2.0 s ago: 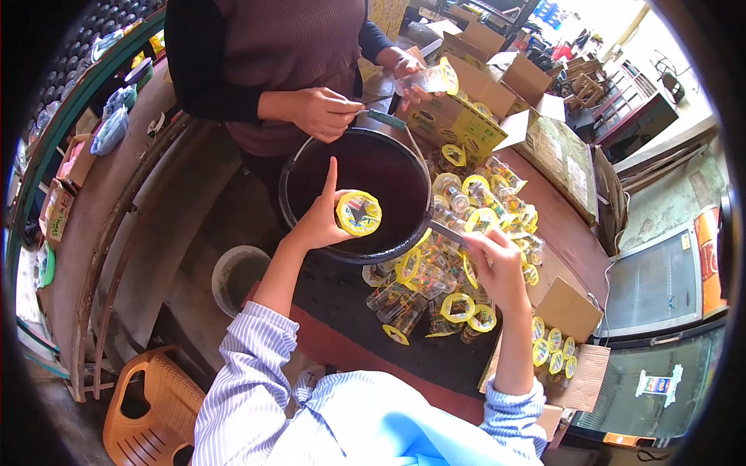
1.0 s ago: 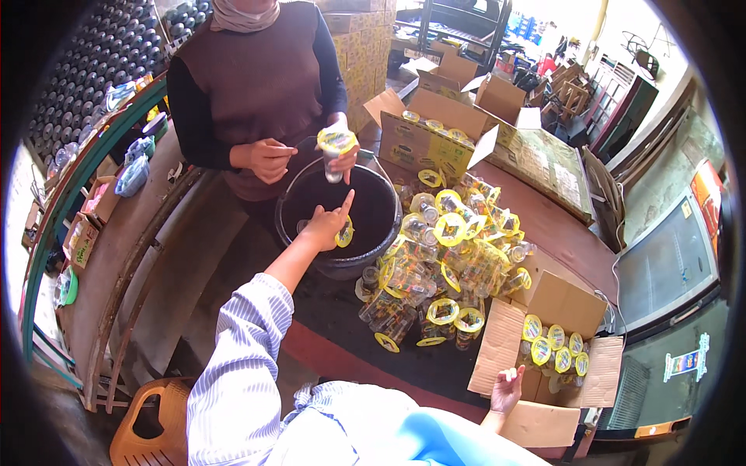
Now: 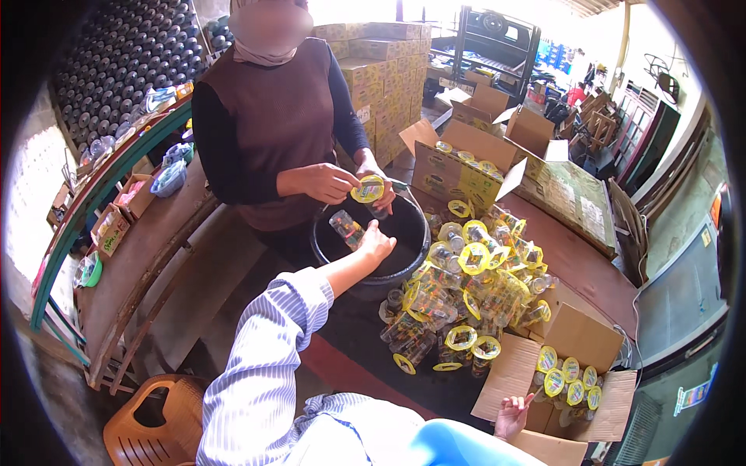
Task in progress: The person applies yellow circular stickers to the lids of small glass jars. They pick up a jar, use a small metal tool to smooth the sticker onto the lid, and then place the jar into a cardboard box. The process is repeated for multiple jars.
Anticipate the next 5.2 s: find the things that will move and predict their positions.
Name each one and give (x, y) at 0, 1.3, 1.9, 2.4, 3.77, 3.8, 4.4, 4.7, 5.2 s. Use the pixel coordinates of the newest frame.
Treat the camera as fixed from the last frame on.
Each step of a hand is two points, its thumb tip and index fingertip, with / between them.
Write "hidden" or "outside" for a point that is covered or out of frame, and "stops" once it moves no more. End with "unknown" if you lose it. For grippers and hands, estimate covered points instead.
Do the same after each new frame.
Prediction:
clear plastic cup with yellow lid: (352, 232) (356, 221) (349, 208) (374, 180) (367, 201) (368, 201) (369, 218) (371, 236) (360, 261)
left hand: (384, 246)/(385, 243) (368, 241)/(367, 236) (364, 223)/(370, 224) (384, 199)/(386, 199) (381, 218)/(377, 207) (381, 217)/(379, 208) (379, 233)/(377, 229) (379, 254)/(378, 235) (370, 272)/(357, 259)

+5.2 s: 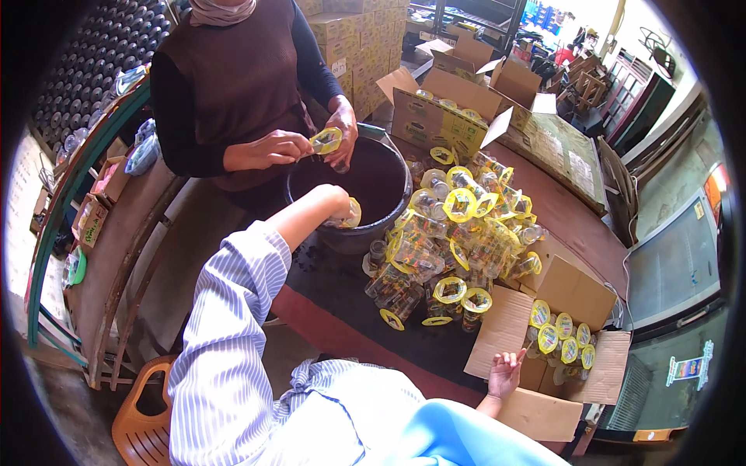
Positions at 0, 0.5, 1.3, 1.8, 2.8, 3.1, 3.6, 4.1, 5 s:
clear plastic cup with yellow lid: (339, 213) (351, 190) (334, 204) (336, 191) (341, 201) (339, 193) (320, 199) (334, 209) (469, 254)
small metal knife: (526, 349) (527, 349) (527, 349) (526, 349) (525, 347) (526, 347) (523, 345) (524, 354) (539, 410)
left hand: (350, 224)/(335, 212) (363, 198)/(348, 187) (354, 201)/(337, 201) (349, 200)/(334, 172) (353, 211)/(342, 186) (352, 189)/(348, 182) (321, 183)/(339, 187) (336, 224)/(334, 200) (471, 262)/(461, 237)
right hand: (521, 366)/(524, 349) (521, 365)/(525, 349) (521, 366)/(526, 349) (521, 364)/(525, 347) (521, 364)/(525, 347) (520, 364)/(525, 348) (521, 362)/(525, 347) (523, 368)/(529, 355) (531, 426)/(540, 412)

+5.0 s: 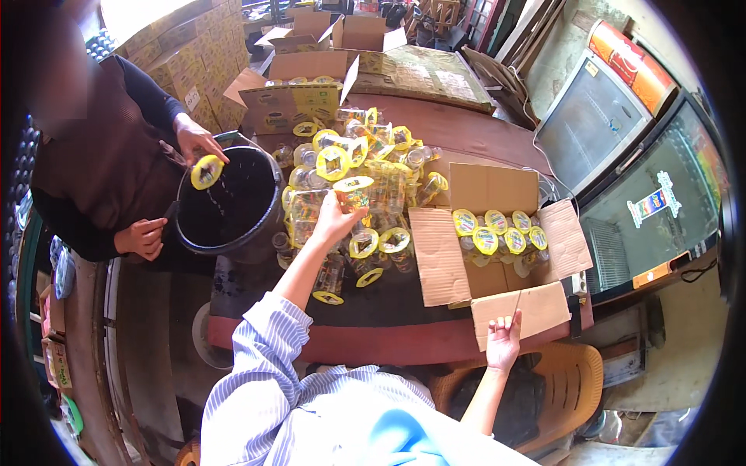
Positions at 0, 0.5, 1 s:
clear plastic cup with yellow lid: (353, 202) (387, 208) (387, 208)
small metal knife: (515, 308) (519, 287) (533, 269)
left hand: (367, 209)/(348, 192) (386, 215)/(343, 195) (410, 222)/(392, 199)
right hand: (517, 326)/(518, 309) (527, 306)/(525, 289) (539, 282)/(537, 271)

